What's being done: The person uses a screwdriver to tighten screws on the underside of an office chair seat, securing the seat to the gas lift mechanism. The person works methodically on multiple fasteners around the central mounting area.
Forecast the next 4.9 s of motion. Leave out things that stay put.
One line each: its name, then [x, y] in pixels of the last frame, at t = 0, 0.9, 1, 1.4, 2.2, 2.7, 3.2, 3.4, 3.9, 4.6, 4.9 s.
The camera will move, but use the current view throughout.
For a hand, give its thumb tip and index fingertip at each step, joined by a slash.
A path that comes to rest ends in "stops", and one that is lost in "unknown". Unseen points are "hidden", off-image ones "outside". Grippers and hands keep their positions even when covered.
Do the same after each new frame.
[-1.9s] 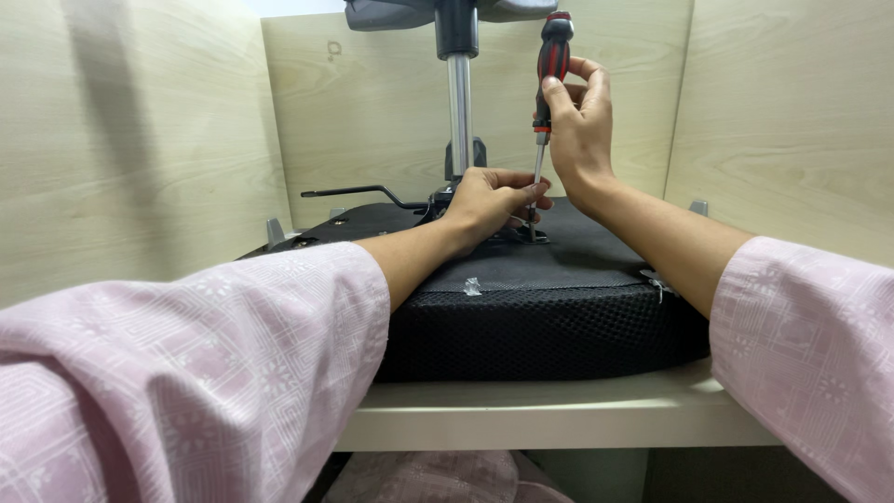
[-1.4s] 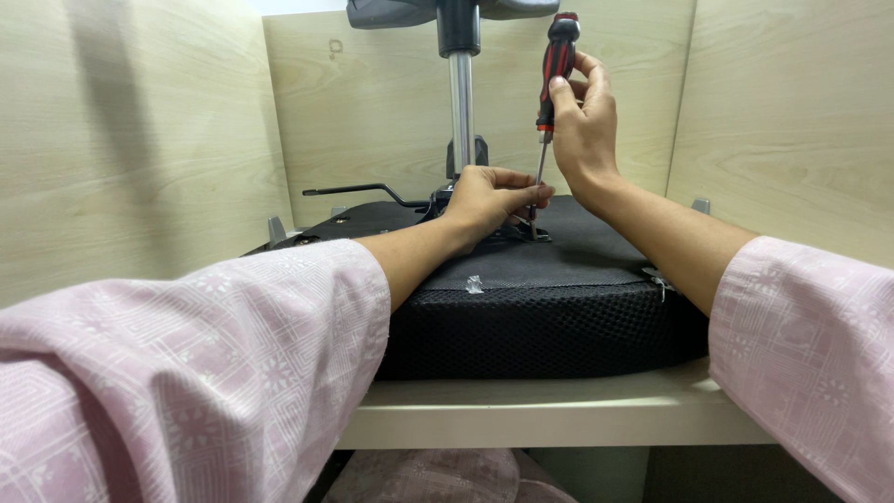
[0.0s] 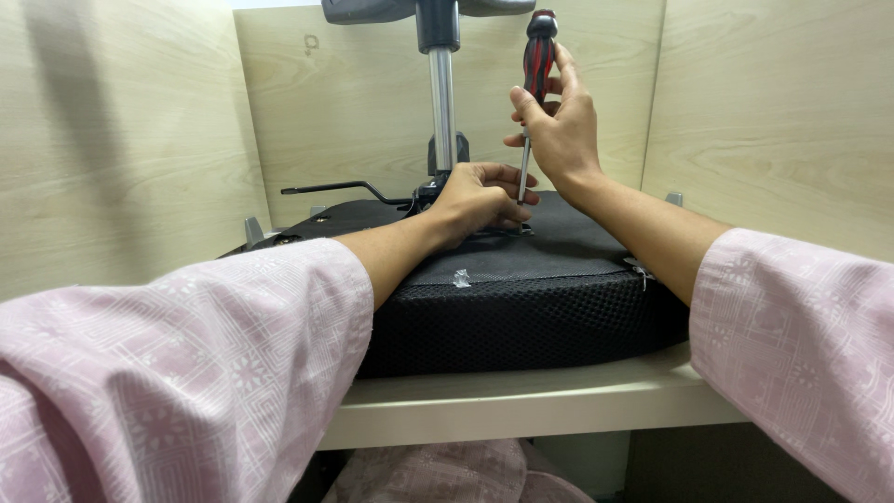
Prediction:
red and black screwdriver: [532, 110] [535, 101] [534, 99] [528, 104] [530, 110] [551, 101] [571, 93] [576, 81] [593, 100] [601, 107] [512, 87]
dark metal bolt: [520, 221] [526, 219] [524, 217] [523, 217] [524, 223] [522, 220] [440, 230] [410, 234] [339, 243] stops
left hand: [523, 210]/[535, 183] [541, 214]/[529, 202] [541, 216]/[529, 204] [534, 204]/[536, 197] [540, 210]/[533, 196] [540, 193]/[538, 194] [534, 214]/[538, 194] [476, 189]/[479, 160] [381, 207]/[385, 190] [592, 210]/[596, 201] [485, 155]/[507, 150]
right hand: [516, 90]/[552, 39] [507, 82]/[531, 51] [506, 82]/[534, 49] [504, 92]/[538, 54] [518, 91]/[543, 63] [518, 82]/[537, 84] [556, 51]/[557, 63] [590, 43]/[575, 59] [575, 65]/[577, 78] [584, 67]/[565, 76] [507, 25]/[495, 51]

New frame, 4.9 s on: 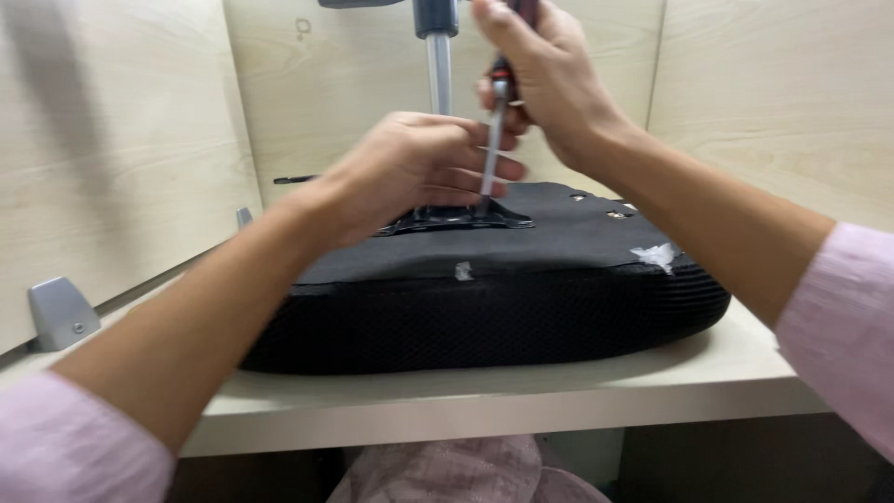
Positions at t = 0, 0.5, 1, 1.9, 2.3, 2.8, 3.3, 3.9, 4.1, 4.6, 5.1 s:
red and black screwdriver: [504, 73] [362, 95] [363, 93] [375, 84] [371, 95] [378, 95] [374, 99] [366, 106] [359, 109] [347, 117] [355, 123]
left hand: [468, 146]/[500, 141] [366, 170]/[375, 163] [365, 161]/[379, 157] [350, 231]/[359, 180] [349, 238]/[342, 184] [356, 240]/[351, 197] [348, 244]/[352, 204] [344, 245]/[350, 202] [343, 237]/[356, 204] [350, 138]/[383, 150] [366, 161]/[374, 155]
right hand: [491, 6]/[487, 35] [337, 39]/[350, 68] [349, 69]/[357, 56] [361, 63]/[371, 56] [357, 73]/[363, 69] [371, 67]/[371, 70] [366, 66]/[363, 66] [360, 76]/[354, 76] [353, 82]/[342, 86] [347, 100]/[343, 71] [345, 106]/[346, 72]

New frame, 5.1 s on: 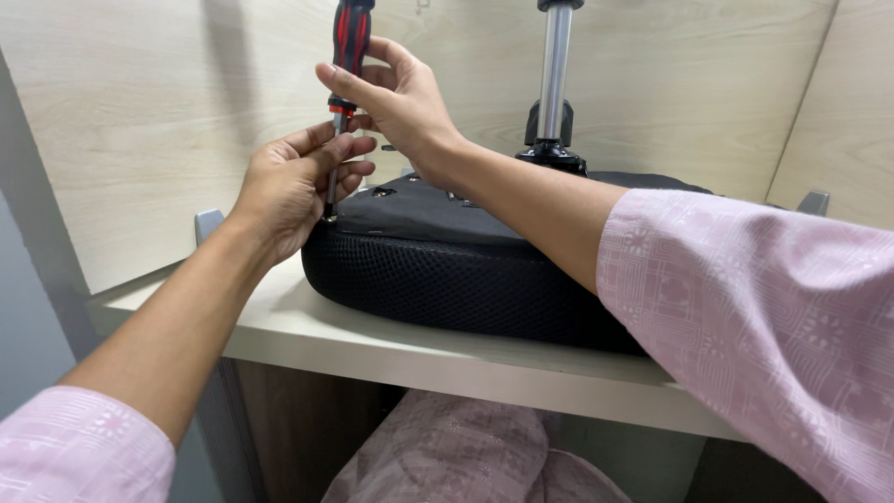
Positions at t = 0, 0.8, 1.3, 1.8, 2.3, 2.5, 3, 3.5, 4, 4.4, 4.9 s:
red and black screwdriver: [344, 95] [346, 97] [357, 93] [362, 101] [362, 101] [363, 99] [355, 89] [353, 88] [348, 85] [346, 85] [358, 97]
left hand: [346, 132]/[360, 127] [350, 154]/[356, 143] [349, 154]/[357, 135] [329, 87]/[364, 105] [345, 118]/[374, 122] [349, 121]/[387, 131] [354, 136]/[355, 113] [352, 125]/[378, 149] [349, 137]/[385, 151] [341, 140]/[373, 168] [345, 147]/[373, 162]
right hand: [330, 79]/[347, 45] [340, 79]/[362, 33] [352, 68]/[385, 20] [355, 83]/[389, 35] [361, 71]/[387, 37] [357, 74]/[386, 36] [333, 92]/[375, 22] [337, 87]/[369, 28] [333, 87]/[362, 33] [329, 85]/[370, 31] [342, 87]/[365, 56]

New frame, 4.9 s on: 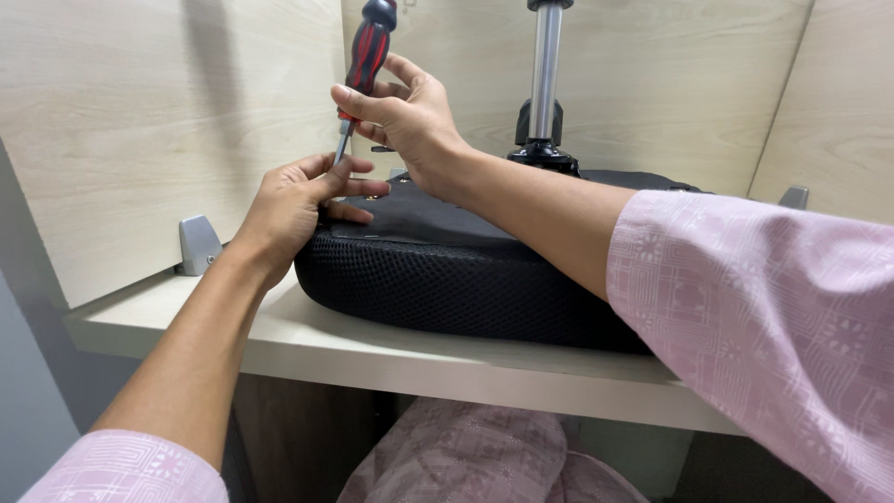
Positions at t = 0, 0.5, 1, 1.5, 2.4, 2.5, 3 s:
left hand: [341, 155]/[369, 168] [332, 165]/[353, 164] [339, 172]/[357, 170] [337, 181]/[347, 169] [343, 166]/[359, 173] [343, 167]/[354, 174] [324, 160]/[353, 184]
right hand: [336, 93]/[357, 61] [345, 85]/[352, 70] [343, 94]/[359, 54] [339, 82]/[341, 60] [321, 101]/[334, 94] [327, 106]/[337, 71] [323, 99]/[337, 58]

